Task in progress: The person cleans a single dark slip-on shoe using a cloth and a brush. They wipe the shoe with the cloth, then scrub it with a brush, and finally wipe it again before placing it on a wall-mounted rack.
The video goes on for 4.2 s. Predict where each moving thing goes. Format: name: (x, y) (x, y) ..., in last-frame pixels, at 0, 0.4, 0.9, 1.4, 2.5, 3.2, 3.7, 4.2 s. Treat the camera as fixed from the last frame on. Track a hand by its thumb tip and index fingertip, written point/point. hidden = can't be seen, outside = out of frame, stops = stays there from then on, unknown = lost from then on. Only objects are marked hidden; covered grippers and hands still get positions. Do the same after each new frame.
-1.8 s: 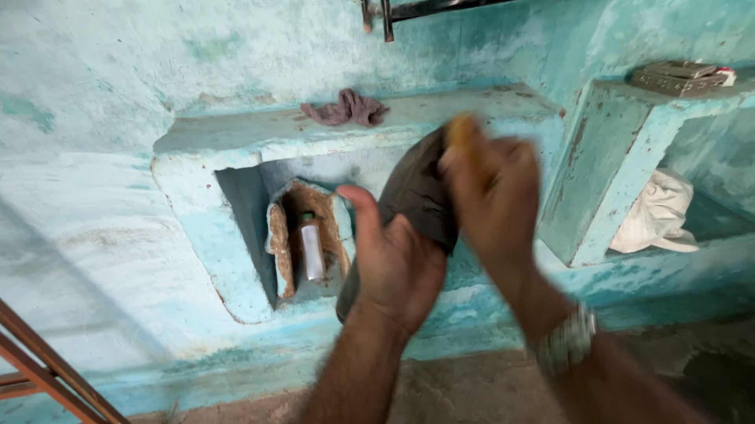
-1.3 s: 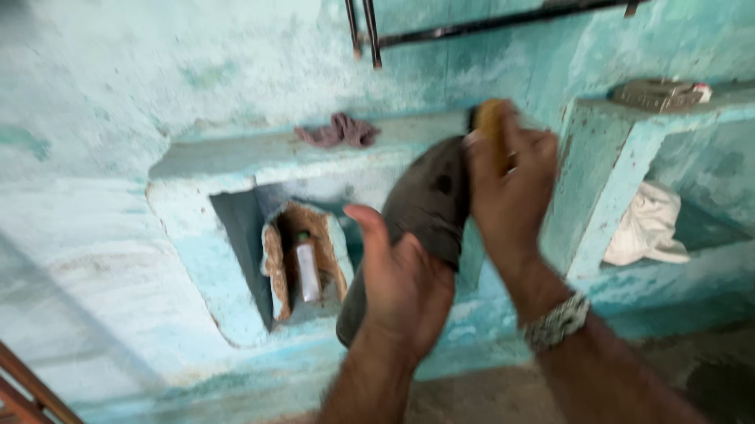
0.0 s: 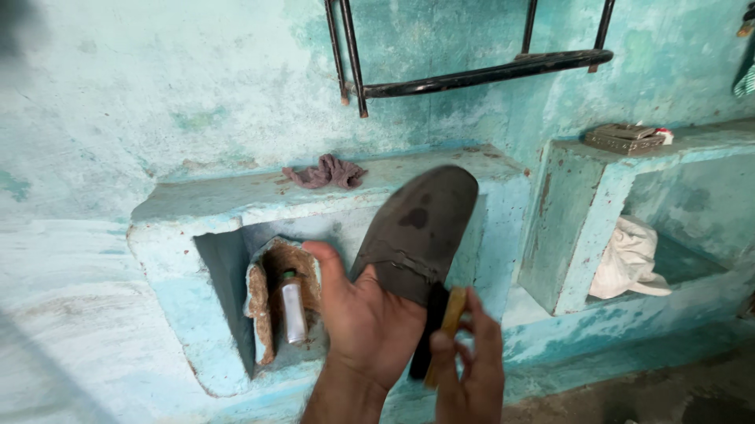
dark gray slip-on shoe: (410, 250) (391, 252) (371, 258) (385, 298) (427, 301) (406, 295) (376, 322) (358, 313)
wooden shoe brush with black bristles: (440, 333) (441, 268) (424, 378) (445, 336) (453, 220) (449, 222) (387, 277) (388, 287)
left hand: (305, 242)/(417, 216) (360, 229)/(381, 214) (327, 243)/(352, 224) (415, 312)/(377, 288) (424, 239)/(412, 292) (371, 248)/(365, 303) (357, 239)/(360, 274) (308, 241)/(337, 301)
right hand: (443, 314)/(475, 276) (442, 276)/(458, 242) (443, 324)/(396, 329) (429, 332)/(451, 318) (466, 201)/(456, 182) (444, 230)/(428, 201) (417, 298)/(401, 275) (408, 296)/(388, 264)

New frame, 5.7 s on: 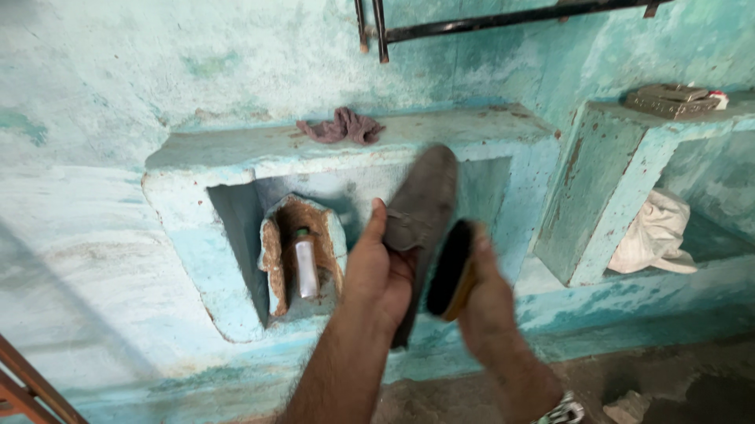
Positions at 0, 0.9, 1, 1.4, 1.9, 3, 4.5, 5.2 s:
dark gray slip-on shoe: (413, 226) (426, 200) (415, 189) (443, 192) (412, 228) (477, 200) (525, 163) (447, 170)
wooden shoe brush with black bristles: (455, 271) (533, 121) (486, 153) (537, 130) (456, 173) (601, 141) (655, 96) (459, 280)
left hand: (374, 201)/(405, 199) (381, 203)/(472, 169) (370, 183)/(484, 168) (391, 193)/(492, 165) (508, 232)/(488, 218) (467, 158)/(504, 171) (432, 133)/(501, 111) (407, 149)/(435, 131)
right hand: (488, 238)/(462, 222) (505, 106)/(528, 95) (473, 161)/(498, 147) (525, 137)/(549, 134) (453, 189)/(443, 145) (592, 140)/(619, 101) (646, 101)/(681, 63) (456, 275)/(461, 247)

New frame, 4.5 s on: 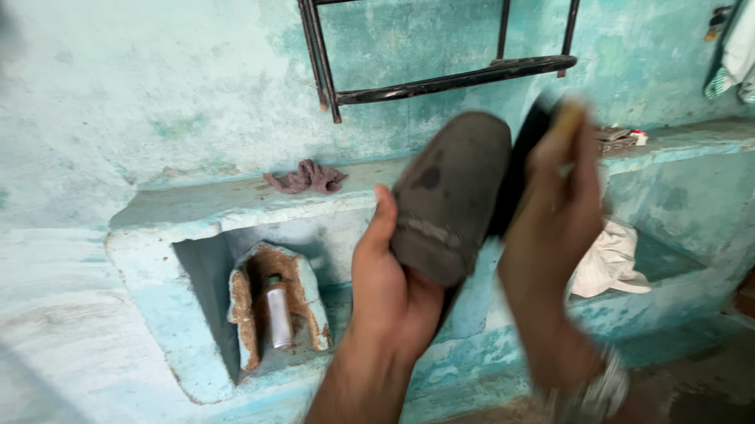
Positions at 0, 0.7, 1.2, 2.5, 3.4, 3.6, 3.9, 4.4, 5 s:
dark gray slip-on shoe: (442, 212) (395, 218) (327, 166) (192, 181) (192, 181) (192, 181) (192, 181) (213, 192) (349, 204)
wooden shoe brush with black bristles: (543, 153) (418, 315) (524, 157) (442, 198) (385, 178) (371, 180) (368, 177) (362, 170) (362, 170)
mauve-gray cloth: (306, 179) (306, 179) (306, 179) (306, 179) (298, 162) (295, 162) (347, 166) (396, 203) (423, 205)
left hand: (374, 190)/(432, 168) (362, 201)/(387, 184) (331, 127)/(360, 146) (264, 165)/(262, 146) (299, 153)/(301, 152) (291, 154)/(293, 150) (328, 157)/(333, 144) (244, 196)/(223, 205) (371, 221)/(349, 219)
right hand: (540, 156)/(565, 125) (416, 311)/(420, 285) (554, 130)/(521, 131) (472, 188)/(451, 185) (396, 165)/(397, 176) (369, 163)/(389, 157) (346, 155)/(339, 159) (407, 184)/(403, 183) (389, 211)/(401, 201)

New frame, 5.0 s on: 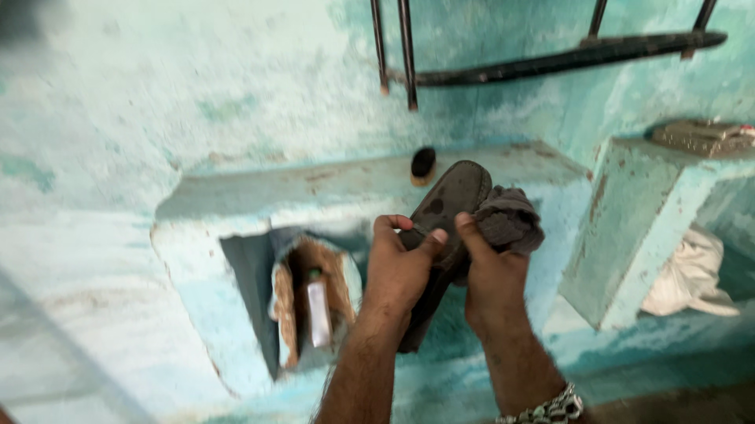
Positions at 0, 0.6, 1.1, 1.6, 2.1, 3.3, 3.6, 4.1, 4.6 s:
dark gray slip-on shoe: (439, 230) (500, 321) (340, 323) (300, 281) (338, 278) (452, 319) (379, 330) (485, 311) (466, 365)
mauve-gray cloth: (507, 221) (536, 268) (481, 170) (428, 267) (422, 341) (346, 344) (515, 281) (378, 331) (538, 236)
left hand: (442, 234)/(412, 228) (420, 272)/(464, 254) (340, 240)/(400, 216) (314, 221)/(357, 197) (347, 210)/(368, 190) (470, 333)/(461, 291) (441, 304)/(454, 289) (451, 321)/(435, 268) (422, 271)/(472, 261)
right hand: (463, 224)/(475, 212) (503, 270)/(521, 247) (467, 174)/(453, 149) (415, 285)/(417, 246) (427, 345)/(420, 317) (334, 365)/(316, 326) (497, 290)/(486, 287) (382, 373)/(333, 332) (517, 257)/(537, 209)

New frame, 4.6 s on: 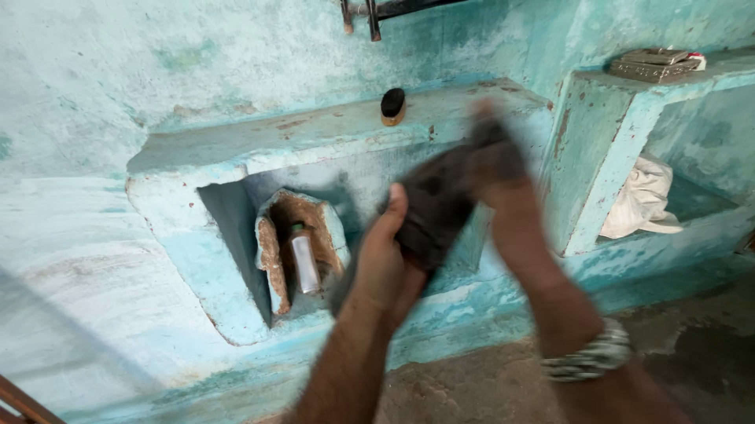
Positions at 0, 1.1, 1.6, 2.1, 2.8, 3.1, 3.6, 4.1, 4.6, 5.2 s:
dark gray slip-on shoe: (427, 218) (426, 186) (422, 158) (385, 158) (394, 150) (446, 181) (397, 130) (350, 127) (289, 105) (299, 125)
mauve-gray cloth: (493, 151) (533, 85) (497, 189) (437, 264) (436, 254) (555, 39) (472, 213) (452, 127) (374, 105) (471, 62)
left hand: (390, 183)/(436, 175) (347, 166)/(427, 134) (323, 136)/(424, 92) (282, 153)/(381, 117) (289, 142)/(388, 101) (347, 167)/(451, 124) (348, 94)/(401, 86) (357, 72)/(372, 100) (263, 108)/(269, 104) (281, 129)/(288, 127)
right hand: (475, 168)/(491, 125) (524, 108)/(499, 84) (510, 177)/(504, 131) (436, 262)/(441, 213) (428, 238)/(443, 208) (522, 84)/(507, 62) (473, 218)/(467, 203) (413, 106)/(406, 121) (381, 81)/(372, 121) (480, 70)/(473, 73)

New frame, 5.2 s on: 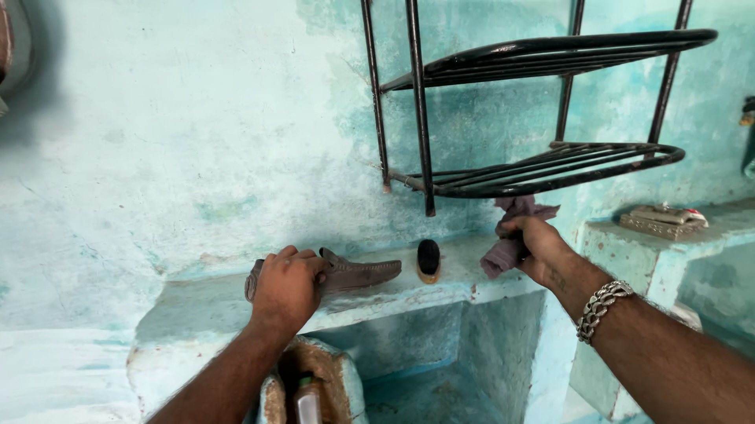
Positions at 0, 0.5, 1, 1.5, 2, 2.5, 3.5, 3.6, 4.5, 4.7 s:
dark gray slip-on shoe: (333, 274) (327, 276) (328, 260) (384, 306) (374, 330) (343, 358) outside outside (454, 326) (428, 279)
wooden shoe brush with black bristles: (428, 260) (429, 259) (462, 235) (499, 283) (448, 373) outside outside outside outside outside
mauve-gray cloth: (514, 233) (493, 253) stops
left hand: (314, 278)/(322, 276) (342, 267)/(317, 281) (329, 252)/(327, 246) (341, 293)/(364, 278) (316, 317)/(377, 287) (241, 385)/(370, 353) outside outside/(488, 416) (433, 329)/(437, 297) (408, 280)/(417, 253)
right hand: (507, 224)/(500, 225) (423, 251)/(443, 236) (451, 241)/(475, 234) (487, 262)/(476, 243) (410, 365)/(426, 308) outside/(350, 402) outside/(431, 383) outside (543, 302)/(568, 238) (499, 399)/(502, 328)

